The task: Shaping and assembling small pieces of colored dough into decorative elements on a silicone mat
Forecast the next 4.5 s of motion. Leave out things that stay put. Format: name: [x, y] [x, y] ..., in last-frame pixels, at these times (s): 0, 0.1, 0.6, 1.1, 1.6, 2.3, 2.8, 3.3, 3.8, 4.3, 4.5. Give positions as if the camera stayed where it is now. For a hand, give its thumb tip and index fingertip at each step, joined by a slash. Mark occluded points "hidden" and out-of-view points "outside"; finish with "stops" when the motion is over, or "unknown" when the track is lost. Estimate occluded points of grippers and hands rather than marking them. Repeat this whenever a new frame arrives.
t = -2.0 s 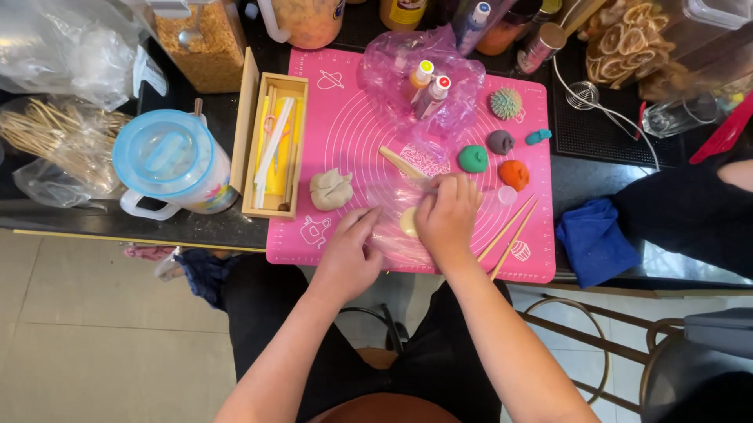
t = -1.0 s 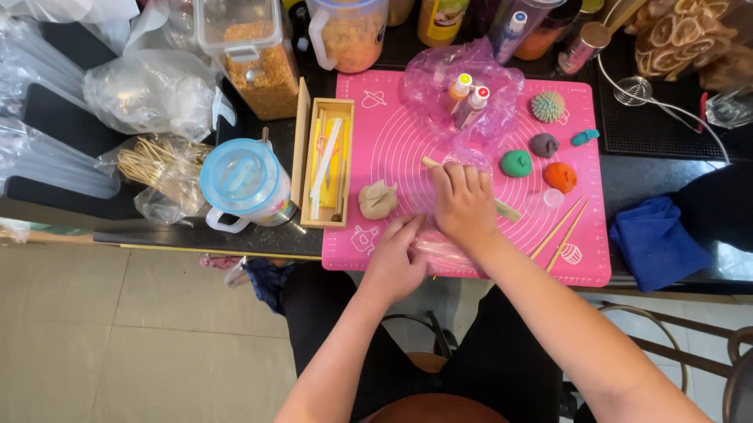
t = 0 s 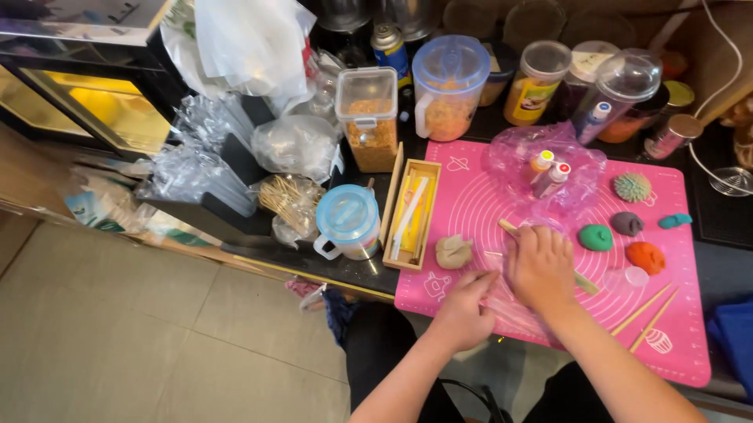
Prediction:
clear plastic sheet: [507, 294] [505, 293] [508, 297] [511, 298] [507, 293] [529, 288] [557, 328] [600, 321] [515, 206] [476, 161] [474, 165]
flat beige dough disc: [527, 289] [527, 289] [527, 289] [527, 289] [528, 289] [531, 288] [529, 305] [526, 322] [448, 335] [455, 351] [490, 326]
left hand: [483, 309]/[496, 271] [481, 309]/[495, 272] [483, 308]/[495, 272] [481, 312]/[494, 273] [481, 309]/[493, 272] [517, 326]/[511, 304] [520, 309]/[542, 304] [522, 320]/[531, 309] [451, 335]/[451, 320] [458, 353]/[458, 335] [494, 332]/[492, 310]
right hand: [511, 244]/[523, 239] [519, 243]/[530, 244] [524, 249]/[534, 254] [530, 242]/[534, 244] [526, 244]/[531, 249] [566, 283]/[560, 287] [615, 325]/[597, 339] [687, 309]/[652, 320] [543, 163]/[547, 194] [540, 123]/[554, 115] [616, 202]/[620, 197]

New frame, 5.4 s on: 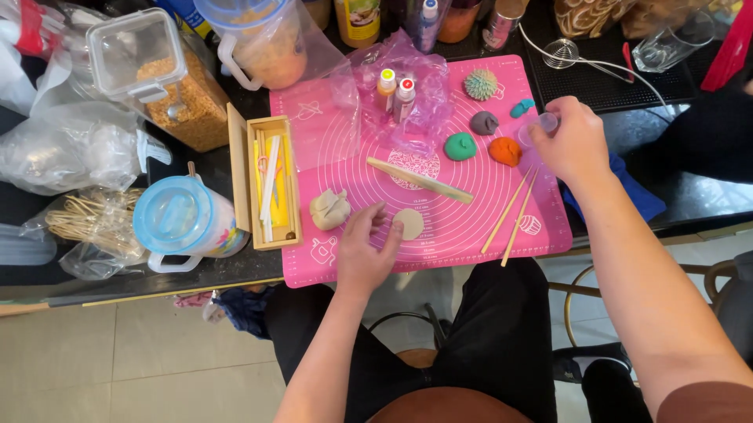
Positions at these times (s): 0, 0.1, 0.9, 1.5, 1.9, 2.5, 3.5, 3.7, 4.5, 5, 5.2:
green dough lump: [460, 146] [460, 146] [457, 144] [399, 248] [397, 288] [398, 273] [369, 268] [405, 216] [453, 155] stops
small green dough piece: hidden hidden hidden hidden hidden [413, 258] [440, 228] [441, 226] [441, 232] stops
orange dough lump: [505, 150] [505, 150] [505, 150] [505, 150] [505, 150] [505, 150] [505, 150] [505, 150] [470, 198] [421, 274] [426, 284]
left hand: [399, 225]/[384, 205] [398, 226]/[385, 205] [392, 228]/[386, 210] [401, 255]/[394, 226] [396, 295]/[393, 270] [395, 283]/[386, 260] [387, 274]/[365, 251] [429, 229]/[397, 196] [444, 219]/[427, 195] [415, 280]/[409, 254] [423, 293]/[415, 264]
right hand: [536, 127]/[552, 111] [533, 130]/[549, 112] [459, 156]/[460, 137] [418, 266]/[410, 239] [404, 296]/[401, 274] [420, 260]/[414, 239] [441, 246]/[437, 233] [445, 247]/[437, 231] [473, 207]/[472, 185] [440, 285]/[431, 257] [433, 294]/[430, 269]

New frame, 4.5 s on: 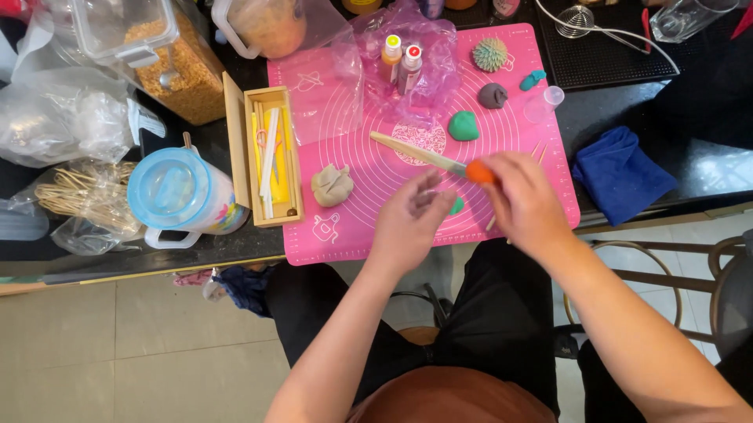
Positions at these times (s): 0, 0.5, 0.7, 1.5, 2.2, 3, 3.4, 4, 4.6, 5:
small green dough piece: [456, 206] [456, 206] [456, 206] [456, 206] [456, 206] [456, 206] [456, 206] [456, 206] [445, 204] [463, 120]
orange dough lump: [480, 173] [429, 250] [435, 261] [414, 277] [413, 269] [413, 267] [412, 269] [440, 245] [494, 152] [493, 153]
left hand: [454, 193]/[435, 169] [423, 256]/[416, 230] [430, 270]/[423, 241] [423, 286]/[413, 256] [417, 276]/[407, 253] [411, 280]/[406, 245] [412, 277]/[403, 246] [425, 252]/[427, 244] [402, 209]/[407, 197] [401, 209]/[403, 199]
right hand: [483, 182]/[482, 159] [450, 261]/[441, 232] [442, 270]/[440, 245] [429, 284]/[426, 267] [441, 272]/[427, 259] [427, 279]/[427, 272] [429, 279]/[427, 267] [441, 246]/[445, 228] [441, 213]/[438, 196] [463, 129]/[465, 119]

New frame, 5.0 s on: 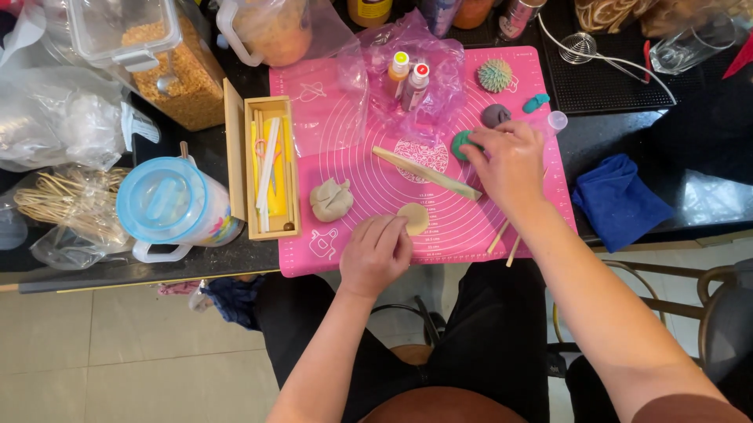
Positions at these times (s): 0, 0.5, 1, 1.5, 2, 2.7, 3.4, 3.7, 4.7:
orange dough lump: [497, 175] [496, 176] [428, 286] [411, 297] [386, 304] [400, 307] [409, 305] [430, 278] [518, 163]
small orange dough piece: hidden hidden hidden [439, 282] [444, 225] stops
left hand: [403, 228]/[405, 218] [402, 230]/[405, 220] [433, 285]/[432, 264] [417, 298]/[418, 278] [390, 308]/[389, 287] [411, 303]/[414, 287] [405, 281]/[411, 266] [382, 249]/[425, 237] [364, 297]/[385, 287]
right hand: [467, 148]/[469, 138] [490, 189]/[492, 162] [439, 298]/[428, 279] [430, 285]/[426, 272] [449, 222]/[447, 212] [454, 229]/[459, 224] [451, 241]/[442, 226] [417, 285]/[409, 251] [489, 124]/[493, 97]

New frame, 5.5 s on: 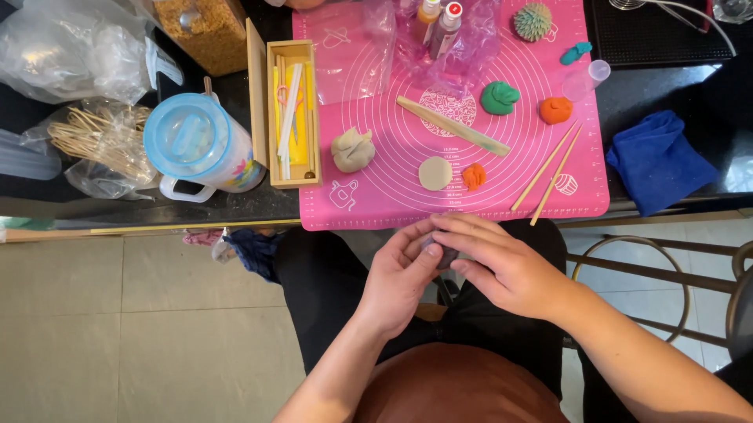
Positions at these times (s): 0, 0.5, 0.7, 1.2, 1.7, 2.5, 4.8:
gray-purple dough lump: [440, 251] [435, 249] [445, 257] [474, 126] [496, 106] [526, 77] [526, 77]
small gray-purple dough piece: hidden hidden [457, 233] [515, 213] [512, 241] hidden hidden
left hand: [437, 244]/[434, 220] [438, 252]/[437, 239] [436, 256]/[438, 242] [498, 136]/[480, 109] [534, 76]/[523, 76] [403, 233]/[397, 204] [398, 317]/[405, 244]
right hand: [455, 260]/[436, 236] [448, 255]/[439, 244] [463, 227]/[458, 217] [524, 218]/[511, 199] [522, 238]/[503, 218] [413, 238]/[393, 203] [400, 358]/[371, 266]

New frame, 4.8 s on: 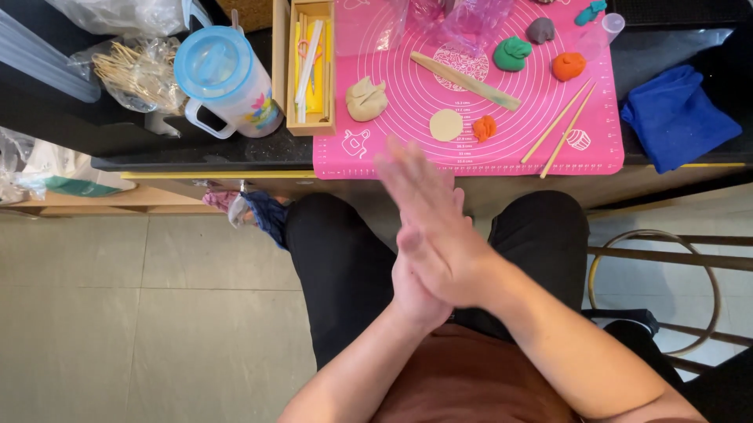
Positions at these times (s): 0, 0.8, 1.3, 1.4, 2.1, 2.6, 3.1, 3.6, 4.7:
small gray-purple dough piece: hidden hidden hidden hidden hidden hidden [418, 236] [446, 212] [411, 214]
left hand: [404, 224]/[415, 170] [368, 202]/[398, 161] [383, 220]/[396, 161] [362, 205]/[380, 152] [355, 194]/[386, 155] [372, 198]/[416, 161] [372, 191]/[428, 162] [436, 227]/[435, 200] [417, 216]/[414, 193]
right hand: [402, 240]/[379, 168] [394, 266]/[378, 191] [419, 204]/[393, 146] [419, 205]/[390, 150] [368, 245]/[363, 175] [431, 218]/[427, 153] [417, 245]/[416, 223] [452, 222]/[449, 207] [554, 58]/[554, 46]

